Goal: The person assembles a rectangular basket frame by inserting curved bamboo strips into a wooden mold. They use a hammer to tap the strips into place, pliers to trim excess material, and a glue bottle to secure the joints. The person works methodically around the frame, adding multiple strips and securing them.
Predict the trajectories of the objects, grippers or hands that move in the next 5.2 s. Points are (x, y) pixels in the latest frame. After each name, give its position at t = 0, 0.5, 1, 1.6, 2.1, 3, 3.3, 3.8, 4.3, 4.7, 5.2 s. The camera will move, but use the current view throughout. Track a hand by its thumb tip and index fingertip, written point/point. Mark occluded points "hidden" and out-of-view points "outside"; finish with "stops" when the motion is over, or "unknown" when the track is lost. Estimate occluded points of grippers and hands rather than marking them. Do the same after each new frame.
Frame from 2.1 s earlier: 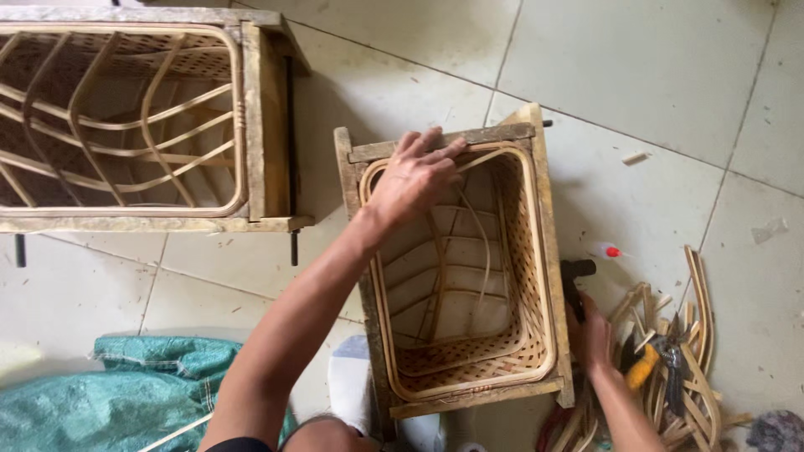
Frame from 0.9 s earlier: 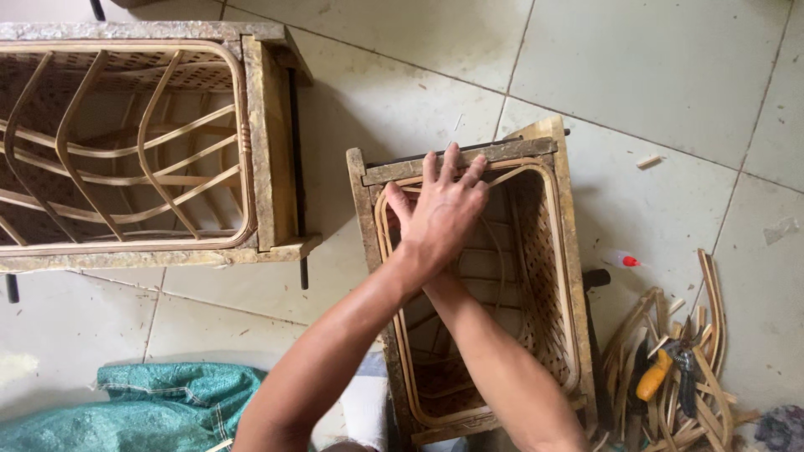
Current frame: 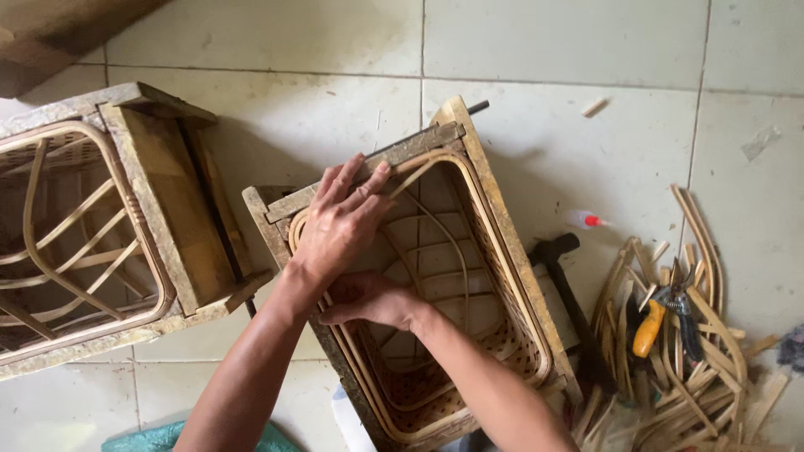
curved bamboo strip: hidden hidden hidden hidden hidden hidden (620, 264) (715, 271) (512, 274) (494, 273) (485, 268)
left hand: (381, 205)/(381, 198) (381, 205)/(383, 200) (389, 196)/(385, 192) (378, 197)/(375, 166) (378, 189)/(378, 168) (336, 192)/(340, 175) (336, 191)/(338, 175) (357, 189)/(363, 171) (368, 179)/(374, 161) (365, 186)/(372, 165) (378, 176)/(385, 145)
right hand: (327, 321)/(323, 307) (337, 323)/(317, 306) (339, 316)/(324, 310) (497, 236)/(463, 217) (493, 243)/(463, 224) (646, 263)/(650, 264) (587, 273)/(602, 278) outside (463, 160)/(451, 128) (429, 176)/(421, 149) (409, 195)/(400, 170)

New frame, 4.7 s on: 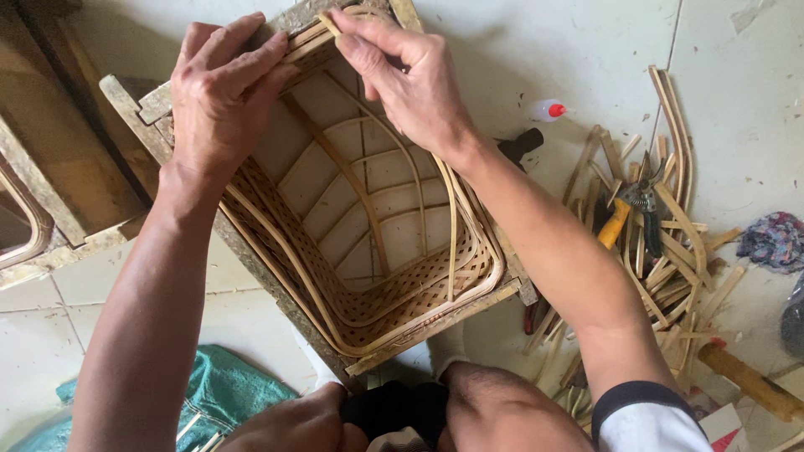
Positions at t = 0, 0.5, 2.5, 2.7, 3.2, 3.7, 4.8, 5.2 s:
wooden mold with woven basket: (342, 188) (342, 188) (342, 188) (353, 192) (380, 214) (383, 223) (354, 225) (301, 244)
hammer: (520, 151) (520, 151) (531, 183) (606, 248) (366, 301) (298, 306) (406, 201) (559, 349)
curved bamboo strip: (446, 176) (430, 168) (322, 163) stops
left hand: (280, 76)/(280, 44) (295, 62)/(293, 14) unknown
right hand: (349, 48)/(339, 15) (330, 80)/(318, 48) (535, 188)/(538, 165) (577, 212)/(580, 199) (382, 229)/(341, 253) (304, 224)/(272, 249) (389, 186)/(403, 183) (533, 321)/(545, 297)

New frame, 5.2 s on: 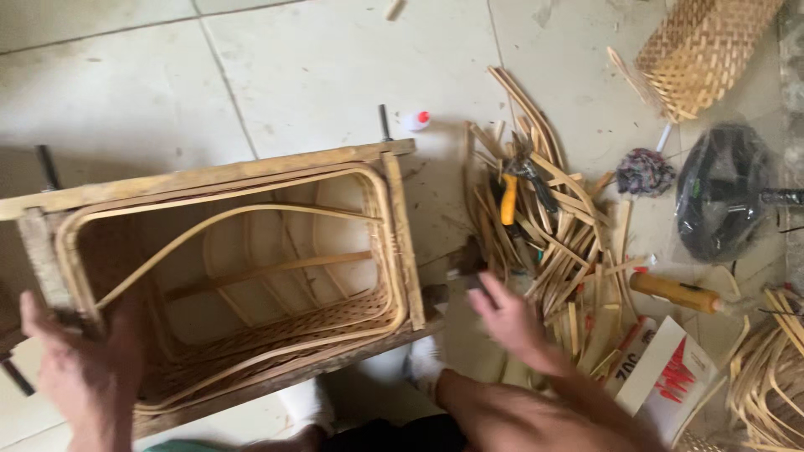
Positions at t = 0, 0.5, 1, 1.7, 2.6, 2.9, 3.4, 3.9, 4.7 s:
wooden mold with woven basket: (232, 286) (228, 285) (295, 246) (282, 248) (285, 240) (279, 237) (256, 277) (249, 285) (237, 275)
hammer: (500, 308) (448, 286) stops
curved bamboo strip: hidden hidden (488, 158) (204, 254) (231, 251) (248, 250) (242, 265) (243, 249) (243, 249)
left hand: (130, 309)/(31, 303) (117, 336)/(61, 333) (144, 325)/(76, 318) (137, 329)/(75, 320) (127, 319)/(87, 300) (129, 328)/(108, 292) (126, 335)/(76, 327) (134, 347)/(112, 380) (326, 363)/(327, 311)
right hand: (477, 295)/(480, 272) (456, 230)/(454, 233) (483, 121)/(476, 120) (119, 304)/(84, 298) (134, 291)/(109, 285) (154, 289)/(136, 285) (174, 305)/(177, 287) (485, 74)/(497, 72) (485, 246)/(481, 240)

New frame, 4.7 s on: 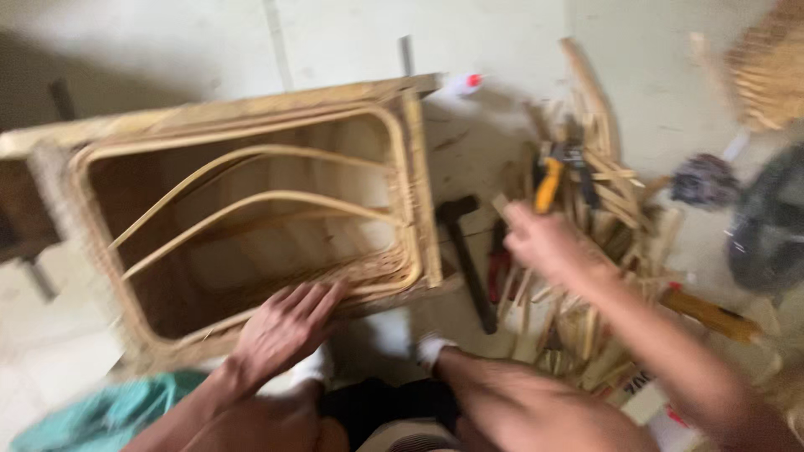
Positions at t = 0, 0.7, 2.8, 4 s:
short curved bamboo strip: hidden hidden (618, 144) (395, 204)
left hand: (333, 325)/(342, 273) (271, 325)/(293, 280) (319, 325)/(312, 283) (322, 327)/(315, 290)
right hand: (516, 235)/(513, 227) (579, 146)/(590, 144) (674, 157)/(684, 136) (375, 135)/(372, 103)

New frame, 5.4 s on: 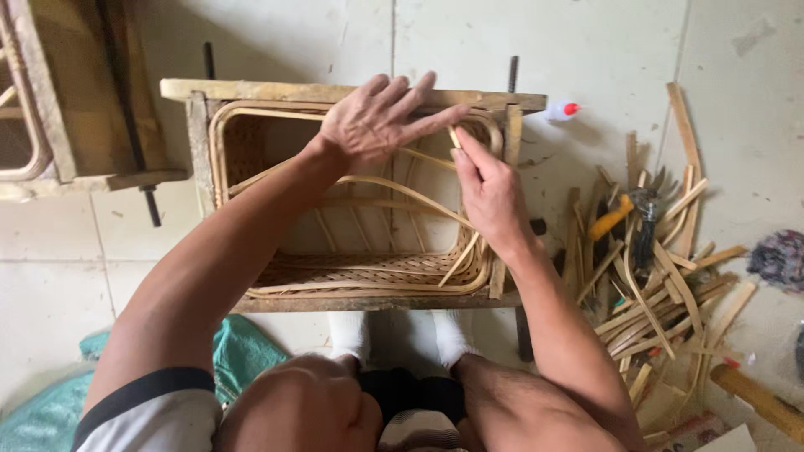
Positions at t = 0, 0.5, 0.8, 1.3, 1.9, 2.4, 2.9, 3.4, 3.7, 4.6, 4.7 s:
hammer: (524, 295) (524, 295) (524, 295) (524, 295) (524, 295) (536, 276) (549, 282) (551, 197) (498, 163) (541, 169) (566, 196)
left hand: (412, 119)/(462, 106) (413, 121)/(437, 57) (443, 113)/(423, 51) (442, 121)/(417, 69) (419, 130)/(390, 82) (423, 118)/(402, 78) (423, 104)/(408, 85) (408, 92)/(405, 81) (409, 97)/(408, 81) (433, 130)/(405, 82) (435, 128)/(403, 84)
right hand: (456, 155)/(457, 127) (451, 152)/(454, 123) (455, 156)/(458, 132) (451, 151)/(452, 124) (547, 283)/(552, 269) (525, 272)/(544, 248) (555, 250)/(570, 243) (544, 199)/(539, 186) (508, 168)/(501, 144) (536, 151)/(532, 122) (544, 160)/(535, 137)

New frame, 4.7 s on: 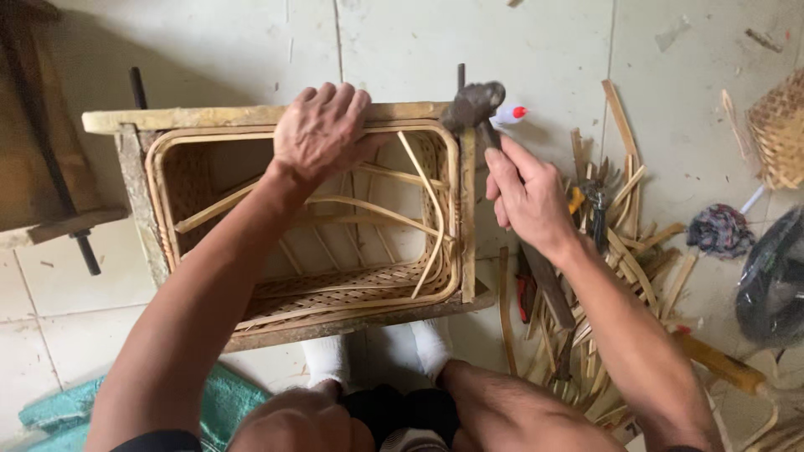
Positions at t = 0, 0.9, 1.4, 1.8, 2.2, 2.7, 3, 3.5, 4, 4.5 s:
hammer: (518, 201) (534, 357) (540, 330) (521, 317) (493, 310) stops
left hand: (388, 139)/(352, 97) (338, 329)/(339, 290) (341, 327)/(340, 294) (334, 331)/(335, 296) (334, 330)/(334, 295) (342, 327)/(337, 293) (336, 332)/(334, 297) (328, 337)/(329, 294) (312, 335)/(315, 296) (299, 339)/(303, 292)
right hand: (496, 162)/(485, 140) (505, 341)/(501, 310) (515, 319)/(509, 306) (503, 305)/(515, 287) (484, 294)/(505, 270) (453, 278)/(471, 244) (452, 284)/(461, 256) (568, 160)/(578, 151) (558, 217)/(563, 213) (633, 185)/(644, 189)

